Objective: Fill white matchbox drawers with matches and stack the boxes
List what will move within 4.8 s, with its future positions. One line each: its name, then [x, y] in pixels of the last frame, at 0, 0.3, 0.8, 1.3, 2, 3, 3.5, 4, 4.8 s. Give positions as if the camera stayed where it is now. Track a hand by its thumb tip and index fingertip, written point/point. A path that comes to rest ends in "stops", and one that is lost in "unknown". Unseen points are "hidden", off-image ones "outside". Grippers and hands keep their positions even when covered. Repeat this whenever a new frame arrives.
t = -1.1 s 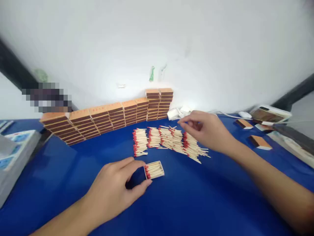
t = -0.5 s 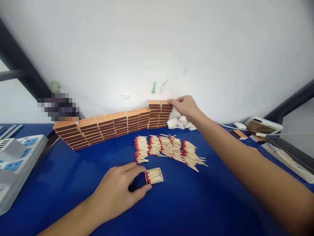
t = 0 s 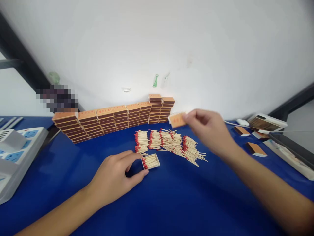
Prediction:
orange matchbox sleeve: [178, 120] [166, 153] [167, 152] [166, 150] [158, 167] [83, 109] stops
left hand: [144, 168]/[145, 158] [145, 166]/[145, 154] [146, 165]/[146, 150] [148, 165]/[148, 150] [159, 180]/[156, 165] [80, 111]/[73, 111] [80, 115]/[76, 107] [81, 116]/[75, 104] [84, 117]/[78, 104]
right hand: [182, 113]/[189, 124] [168, 146]/[175, 157] [168, 148]/[179, 161] [176, 144]/[170, 140] [164, 178]/[153, 151] [171, 165]/[161, 157] [170, 167]/[161, 160] stops

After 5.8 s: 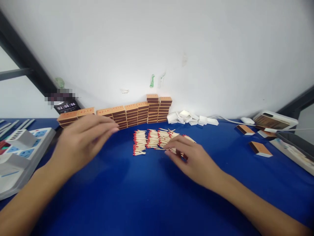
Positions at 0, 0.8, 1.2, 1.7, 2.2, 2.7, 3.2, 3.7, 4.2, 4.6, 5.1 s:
white matchbox drawer: hidden hidden [188, 113] [168, 127] [153, 170] [155, 170] [154, 169] [152, 165] [150, 163] [153, 166] [152, 165]
small bunch of red-tipped matches: hidden hidden hidden hidden hidden hidden hidden [157, 150] [151, 165] [153, 170] [153, 168]
left hand: [114, 132]/[120, 130] [131, 145]/[129, 149] [132, 148]/[132, 151] [136, 151]/[136, 147] [146, 179]/[148, 167] [149, 177]/[149, 166] [147, 175]/[147, 165] [145, 172]/[145, 162] [145, 169]/[145, 161] stops
right hand: [169, 152]/[164, 151] [159, 95]/[163, 98] [185, 112]/[186, 114] [175, 132]/[175, 134] [165, 155]/[160, 156] [163, 149]/[164, 150] [158, 147]/[158, 148] [159, 149]/[161, 151] [155, 163]/[155, 165] [158, 152]/[157, 153] [157, 149]/[158, 150]

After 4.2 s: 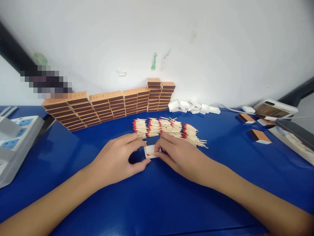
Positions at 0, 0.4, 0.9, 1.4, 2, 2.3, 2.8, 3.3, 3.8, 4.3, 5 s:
small bunch of red-tipped matches: hidden hidden [155, 139] [154, 153] hidden hidden hidden hidden hidden hidden hidden
small bunch of red-tipped matches: hidden hidden hidden hidden [164, 138] [164, 137] [163, 140] [163, 140] [154, 153] hidden hidden
small bunch of red-tipped matches: hidden hidden hidden hidden hidden hidden hidden hidden hidden [154, 140] [163, 137]
right hand: [158, 151]/[157, 154] [160, 140]/[158, 141] [158, 137]/[159, 139] [160, 144]/[160, 146] [168, 138]/[169, 140] [168, 137]/[169, 139] [168, 140]/[167, 142] [166, 139]/[167, 142] [159, 146]/[157, 149] [157, 138]/[158, 141] [166, 136]/[166, 137]

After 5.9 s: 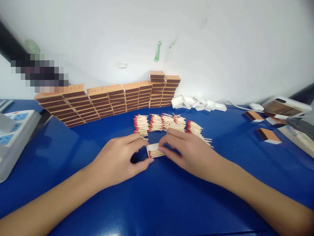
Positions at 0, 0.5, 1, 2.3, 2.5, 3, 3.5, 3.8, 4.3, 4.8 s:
small bunch of red-tipped matches: hidden hidden [157, 133] [154, 137] [154, 138] [153, 152] hidden hidden hidden hidden
small bunch of red-tipped matches: hidden hidden hidden hidden hidden hidden [157, 134] [159, 135] [160, 136] [162, 139]
right hand: [162, 146]/[161, 148] [160, 128]/[161, 132] [163, 130]/[164, 133] [158, 135]/[155, 138] [158, 135]/[157, 139] [158, 147]/[156, 150] [160, 132]/[163, 136] [163, 134]/[165, 135] [163, 134]/[164, 136] [172, 136]/[173, 140]

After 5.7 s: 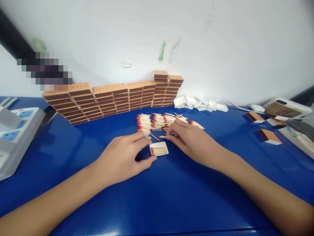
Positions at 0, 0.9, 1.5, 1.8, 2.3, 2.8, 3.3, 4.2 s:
white matchbox drawer: [159, 149] [162, 156] [163, 156] [161, 153] [160, 150] [160, 148] [160, 150] [161, 152]
left hand: [153, 155]/[152, 146] [155, 162]/[156, 152] [156, 162]/[155, 152] [155, 159]/[154, 150] [154, 157]/[153, 149] [153, 154]/[153, 144] [154, 156]/[153, 147] [154, 158]/[153, 148]
right hand: [168, 135]/[169, 139] [164, 134]/[160, 137] [160, 130]/[161, 133] [160, 129]/[161, 133] [160, 130]/[162, 134] [167, 136]/[168, 139] [171, 135]/[170, 136] [171, 130]/[169, 130]

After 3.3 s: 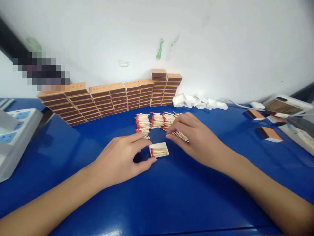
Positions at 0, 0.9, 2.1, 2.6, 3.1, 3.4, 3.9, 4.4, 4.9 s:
small bunch of red-tipped matches: hidden [167, 129] [172, 134] [165, 139] hidden hidden hidden hidden hidden
right hand: [170, 135]/[169, 136] [170, 130]/[168, 130] [176, 133]/[177, 134] [170, 139]/[171, 140] [170, 137]/[168, 137] [171, 132]/[170, 133] [169, 132]/[170, 135] [172, 133]/[174, 137] [172, 133]/[178, 137]

